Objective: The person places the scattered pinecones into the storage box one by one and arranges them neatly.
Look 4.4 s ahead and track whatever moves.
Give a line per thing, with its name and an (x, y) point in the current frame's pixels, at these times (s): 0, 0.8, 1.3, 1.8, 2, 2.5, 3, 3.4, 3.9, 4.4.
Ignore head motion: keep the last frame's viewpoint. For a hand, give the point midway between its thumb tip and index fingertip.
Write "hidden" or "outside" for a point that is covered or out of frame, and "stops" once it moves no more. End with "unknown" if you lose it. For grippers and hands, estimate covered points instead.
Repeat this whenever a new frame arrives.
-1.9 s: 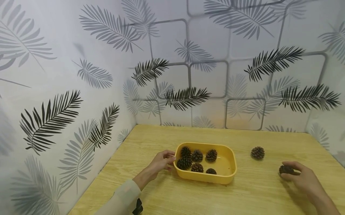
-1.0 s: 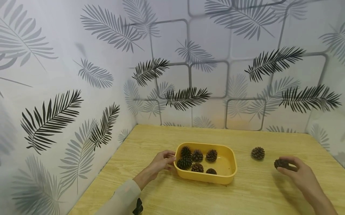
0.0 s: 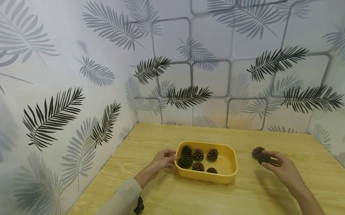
small dark pinecone: (264, 158) (248, 155) (241, 153) (233, 152) (230, 153) (226, 152) (225, 155) (225, 157) stops
right hand: (254, 153) (240, 148) (233, 146) (225, 146) (223, 147) (219, 148) (217, 150) (218, 152) (220, 153) (217, 152)

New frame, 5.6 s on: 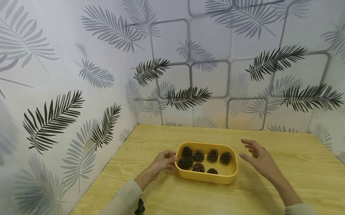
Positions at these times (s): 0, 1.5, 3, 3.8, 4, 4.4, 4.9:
brown pinecone: (259, 153) (259, 153) (258, 155) (256, 154) (255, 152) (250, 150) (245, 150)
right hand: (236, 143) (254, 144) (251, 149) (250, 148) (248, 147) (244, 144) (240, 143)

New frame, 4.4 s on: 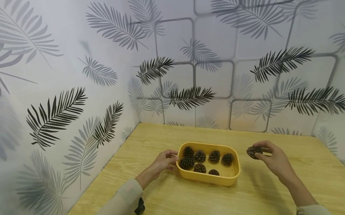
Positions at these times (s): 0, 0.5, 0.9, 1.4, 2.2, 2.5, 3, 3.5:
brown pinecone: (254, 152) (249, 152) (243, 154) (237, 157) (229, 162) (227, 165) (228, 168) (227, 173)
right hand: (248, 146) (243, 145) (237, 147) (231, 149) (224, 157) (223, 159) (221, 163) (221, 164)

